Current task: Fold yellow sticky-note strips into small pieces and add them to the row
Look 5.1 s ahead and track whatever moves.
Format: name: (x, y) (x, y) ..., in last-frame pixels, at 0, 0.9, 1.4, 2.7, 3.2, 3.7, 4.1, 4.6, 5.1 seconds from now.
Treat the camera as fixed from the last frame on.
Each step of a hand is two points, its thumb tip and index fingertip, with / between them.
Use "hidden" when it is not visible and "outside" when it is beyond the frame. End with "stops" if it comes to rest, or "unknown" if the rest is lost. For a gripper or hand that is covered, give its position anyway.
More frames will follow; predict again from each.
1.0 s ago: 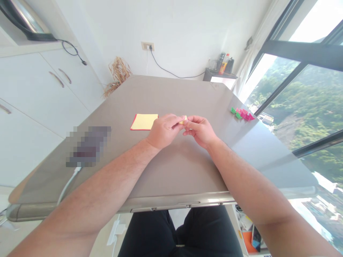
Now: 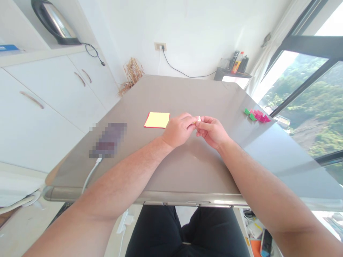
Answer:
small folded yellow paper: (198, 120) (193, 117) (193, 119) (190, 118) (190, 118) (189, 118) (189, 117) (189, 118) (192, 117)
left hand: (195, 123)/(199, 121) (195, 118)/(193, 116) (195, 121)/(195, 117) (190, 120)/(192, 118) (191, 119)/(192, 118) (190, 119)/(191, 117) (190, 119)/(190, 117) (190, 119)/(190, 117) (198, 120)/(195, 117)
right hand: (194, 124)/(198, 126) (197, 119)/(196, 122) (194, 122)/(192, 123) (192, 124)/(187, 121) (191, 124)/(187, 122) (193, 124)/(189, 121) (194, 122)/(192, 119) (194, 123)/(190, 119) (193, 119)/(194, 120)

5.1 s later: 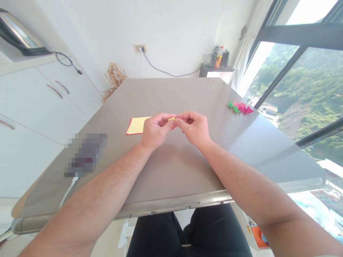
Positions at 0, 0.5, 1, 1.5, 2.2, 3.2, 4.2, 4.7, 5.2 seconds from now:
left hand: (178, 122)/(176, 118) (180, 121)/(179, 120) (175, 119)/(172, 117) (175, 119)/(173, 119) (175, 115)/(173, 118) (176, 117)/(175, 118) (174, 121)/(173, 127) (176, 123)/(175, 128) (176, 125)/(177, 128)
right hand: (174, 120)/(175, 122) (176, 122)/(179, 123) (171, 123)/(176, 121) (172, 122)/(177, 127) (172, 121)/(175, 123) (176, 119)/(178, 121) (178, 121)/(182, 125) (177, 122)/(180, 123) (180, 124)/(182, 126)

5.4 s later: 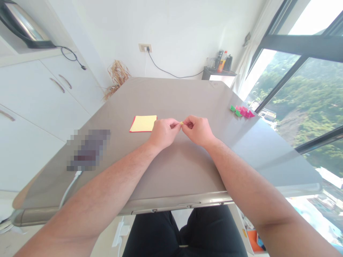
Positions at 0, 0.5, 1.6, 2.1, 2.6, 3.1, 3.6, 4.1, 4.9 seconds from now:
left hand: (180, 126)/(181, 130) (182, 126)/(181, 132) (179, 127)/(178, 136) (178, 128)/(177, 134) (181, 124)/(180, 131) (179, 124)/(179, 130) (180, 123)/(179, 129) (178, 123)/(178, 126) (176, 121)/(178, 125)
right hand: (184, 127)/(185, 129) (185, 124)/(185, 128) (186, 124)/(184, 127) (184, 126)/(184, 129) (184, 124)/(185, 130) (182, 123)/(180, 128) (182, 123)/(179, 129) (184, 122)/(180, 125) (183, 123)/(179, 125)

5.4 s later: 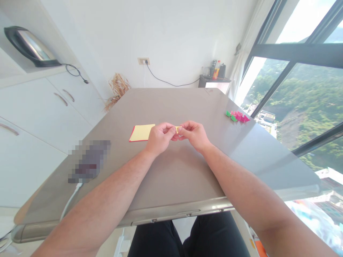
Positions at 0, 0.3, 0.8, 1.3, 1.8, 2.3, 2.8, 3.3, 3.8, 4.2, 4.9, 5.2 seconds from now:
left hand: (179, 127)/(176, 131) (179, 127)/(177, 133) (178, 127)/(176, 129) (177, 131)/(176, 130) (178, 134)/(179, 140) (179, 132)/(180, 135) (179, 130)/(181, 133) (179, 129)/(180, 132) (178, 130)/(179, 132) (176, 129)/(178, 131) (183, 127)/(182, 132) (184, 129)/(182, 134)
right hand: (176, 129)/(180, 131) (175, 129)/(179, 130) (178, 129)/(179, 128) (180, 130)/(180, 132) (183, 132)/(183, 135) (182, 131)/(183, 134) (181, 129)/(183, 134) (182, 129)/(182, 133) (181, 131)/(181, 135) (179, 127)/(181, 130) (177, 129)/(181, 129) (178, 130)/(182, 129)

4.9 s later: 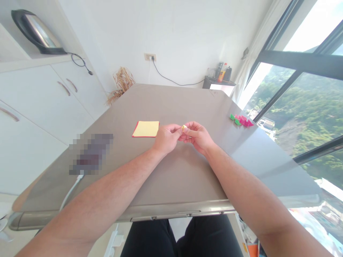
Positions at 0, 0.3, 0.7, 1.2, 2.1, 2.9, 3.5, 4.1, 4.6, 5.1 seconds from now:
left hand: (188, 127)/(186, 132) (189, 128)/(186, 133) (184, 126)/(183, 130) (184, 132)/(184, 126) (180, 129)/(178, 129) (176, 122)/(174, 124) (175, 120)/(172, 123) (184, 128)/(181, 123) stops

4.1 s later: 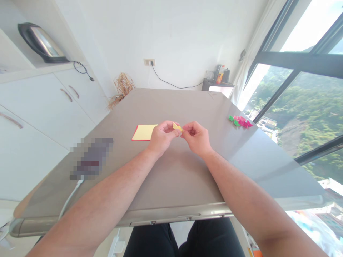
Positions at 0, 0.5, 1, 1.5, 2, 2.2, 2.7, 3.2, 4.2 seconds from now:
left hand: (182, 131)/(179, 126) (182, 132)/(179, 127) (180, 131)/(178, 128) (179, 130)/(178, 129) (181, 132)/(179, 131) (180, 131)/(178, 131) (180, 134)/(176, 136) (180, 134)/(178, 134) (182, 131)/(181, 132)
right hand: (183, 133)/(184, 131) (180, 133)/(179, 131) (181, 132)/(179, 133) (181, 133)/(181, 136) (180, 134)/(183, 138) (180, 134)/(183, 139) (179, 135)/(183, 139) (178, 137)/(182, 141) (180, 133)/(184, 138)

